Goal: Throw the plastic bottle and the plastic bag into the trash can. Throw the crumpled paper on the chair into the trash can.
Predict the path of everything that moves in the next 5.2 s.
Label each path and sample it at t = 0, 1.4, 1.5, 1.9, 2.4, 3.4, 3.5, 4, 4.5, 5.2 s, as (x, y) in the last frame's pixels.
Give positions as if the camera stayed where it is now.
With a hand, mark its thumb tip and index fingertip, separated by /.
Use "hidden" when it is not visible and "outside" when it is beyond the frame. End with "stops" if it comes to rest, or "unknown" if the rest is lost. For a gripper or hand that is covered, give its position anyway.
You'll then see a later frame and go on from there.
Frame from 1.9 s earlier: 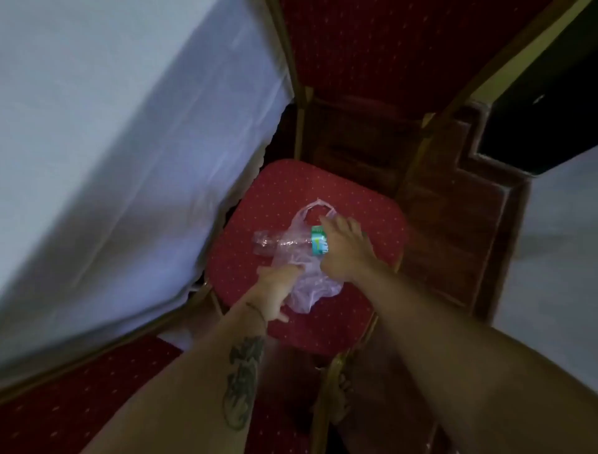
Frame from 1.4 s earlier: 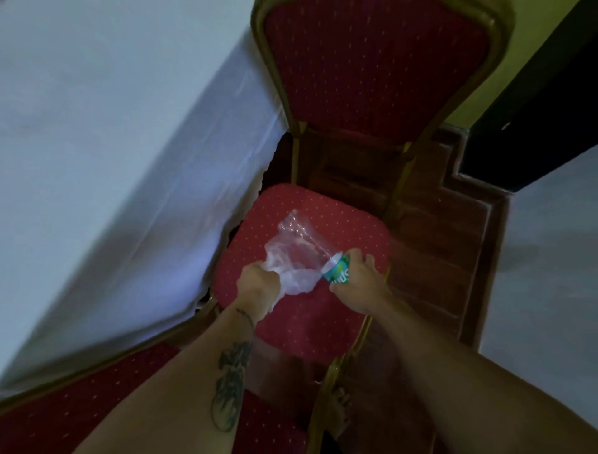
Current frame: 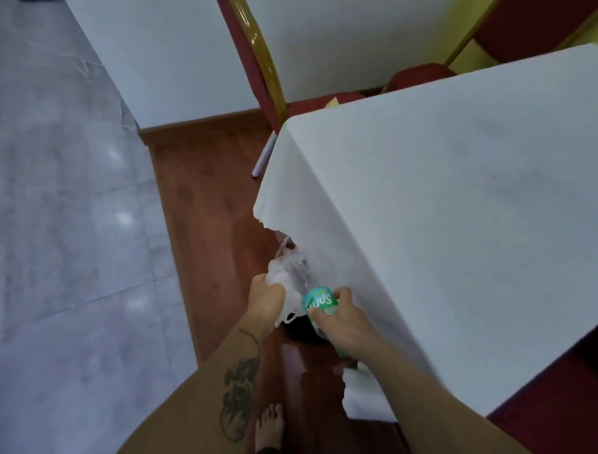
translucent plastic bag: (286, 290) (297, 304) stops
left hand: (277, 293)/(279, 283) (350, 253)/(369, 243) (396, 262)/(424, 249) outside unknown
right hand: (311, 310)/(330, 301) (389, 350)/(388, 314) (463, 393)/(452, 345) outside unknown

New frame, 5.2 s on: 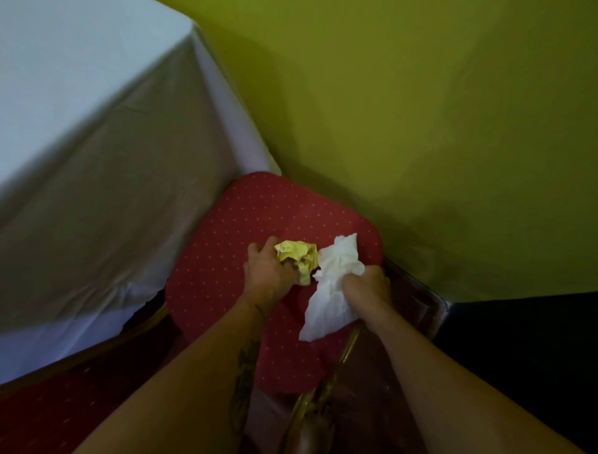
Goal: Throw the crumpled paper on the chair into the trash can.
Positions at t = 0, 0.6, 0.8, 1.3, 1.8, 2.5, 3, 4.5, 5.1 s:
large crumpled yellow paper: (297, 258) outside hidden hidden hidden hidden outside outside outside
crumpled white tissue: (333, 286) (177, 354) hidden hidden hidden hidden outside outside outside
left hand: (291, 259)/(286, 254) outside unknown
right hand: (348, 279)/(352, 276) (85, 444)/(58, 383) unknown

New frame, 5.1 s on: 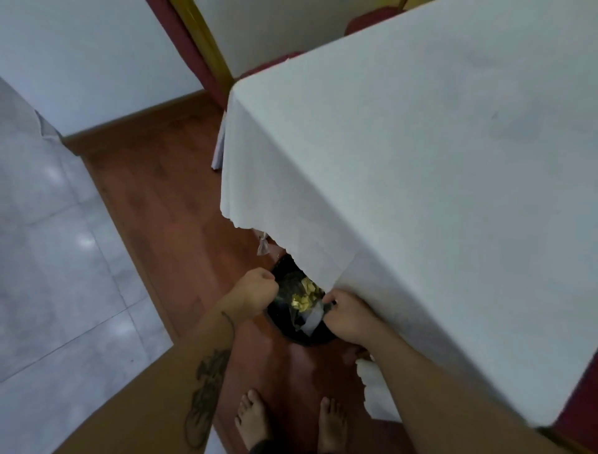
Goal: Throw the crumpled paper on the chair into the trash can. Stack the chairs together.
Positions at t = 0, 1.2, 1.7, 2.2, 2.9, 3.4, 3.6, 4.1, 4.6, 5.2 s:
red chair with gold frame: (581, 412) outside (582, 412) (573, 394) (559, 373) (557, 375) (553, 369) (537, 351) (545, 345) (535, 323)
left hand: (271, 286)/(276, 279) outside outside outside outside outside outside outside outside outside

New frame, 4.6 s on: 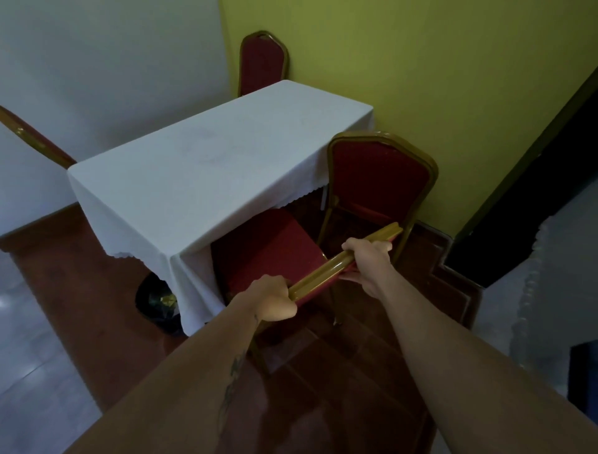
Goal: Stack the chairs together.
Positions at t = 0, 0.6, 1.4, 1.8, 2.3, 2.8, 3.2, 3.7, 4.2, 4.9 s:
red chair with gold frame: (280, 262) (285, 251) (284, 245) (310, 207) stops
red chair with gold frame: (376, 187) (376, 187) (376, 187) (376, 187) (381, 184) (384, 180) (392, 182) (399, 193) (392, 193) (387, 190)
left hand: (290, 309)/(294, 296) (318, 276)/(313, 270) (320, 259)/(318, 250) (341, 212)/(339, 207) (376, 141)/(385, 137) (388, 144)/(384, 139) (411, 153)/(398, 147) (396, 164)/(399, 166) (405, 169)/(404, 170) (404, 176)/(413, 176)
right hand: (343, 249)/(367, 240) (357, 217)/(374, 210) (353, 201)/(367, 195) (372, 181)/(396, 180) (423, 159)/(438, 142) (415, 164)/(407, 159) (440, 167)/(427, 160) (471, 184)/(475, 187) (447, 161)/(447, 166) (442, 150)/(460, 165)

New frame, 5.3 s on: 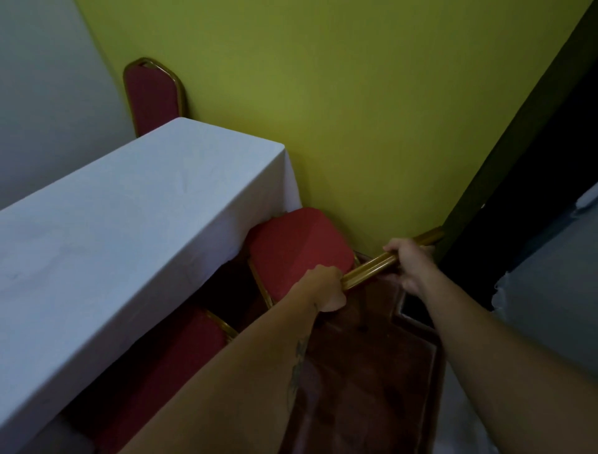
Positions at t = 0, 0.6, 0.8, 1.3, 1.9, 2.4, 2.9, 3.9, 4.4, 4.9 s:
red chair with gold frame: (313, 257) (302, 265) (287, 265) (279, 252) (275, 255) (271, 251) (277, 262) (263, 249) (258, 253) (255, 253)
left hand: (336, 296)/(340, 288) (364, 304)/(352, 293) (356, 296)/(343, 288) (335, 280)/(325, 272) (330, 281)/(324, 272) (322, 274)/(319, 262) (349, 280)/(343, 271) (305, 265)/(310, 254) (300, 267)/(301, 256) (297, 265)/(297, 253)
right hand: (384, 250)/(404, 245) (389, 244)/(396, 232) (372, 233)/(376, 222) (351, 217)/(355, 203) (349, 222)/(357, 209) (340, 215)/(354, 202) (363, 214)/(366, 205) (326, 206)/(339, 192) (321, 205)/(335, 196) (320, 204)/(333, 195)

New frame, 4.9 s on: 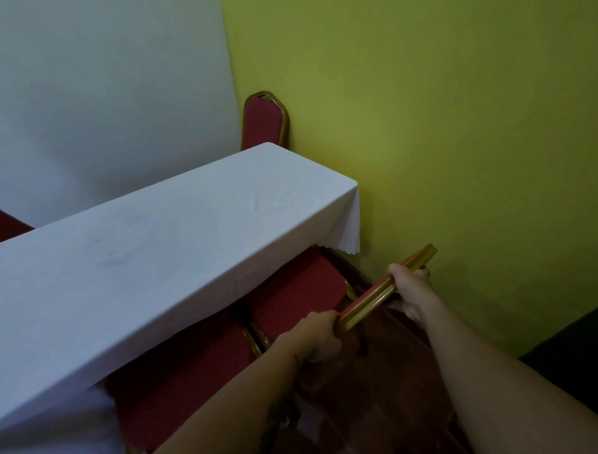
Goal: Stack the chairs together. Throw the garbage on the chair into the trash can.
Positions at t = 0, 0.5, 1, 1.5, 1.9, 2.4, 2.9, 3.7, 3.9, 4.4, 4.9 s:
small crumpled yellow paper scraps: hidden hidden hidden hidden hidden hidden (112, 228) (112, 228) (112, 228) (113, 239) (96, 226)
small flat green packet: hidden hidden hidden hidden hidden hidden (110, 252) (110, 252) (110, 252) (113, 253) (93, 229)
left hand: (340, 339)/(344, 322) (290, 326)/(297, 306) (147, 347)/(172, 320) outside outside outside outside (61, 204)/(84, 193) (89, 223)/(111, 212) (100, 248)/(117, 240) (92, 228)/(93, 226)
right hand: (387, 274)/(405, 266) (373, 273)/(407, 253) (226, 280)/(232, 251) outside outside outside outside (70, 228)/(84, 231) (83, 241)/(104, 246) (98, 262)/(121, 253) (83, 229)/(91, 233)

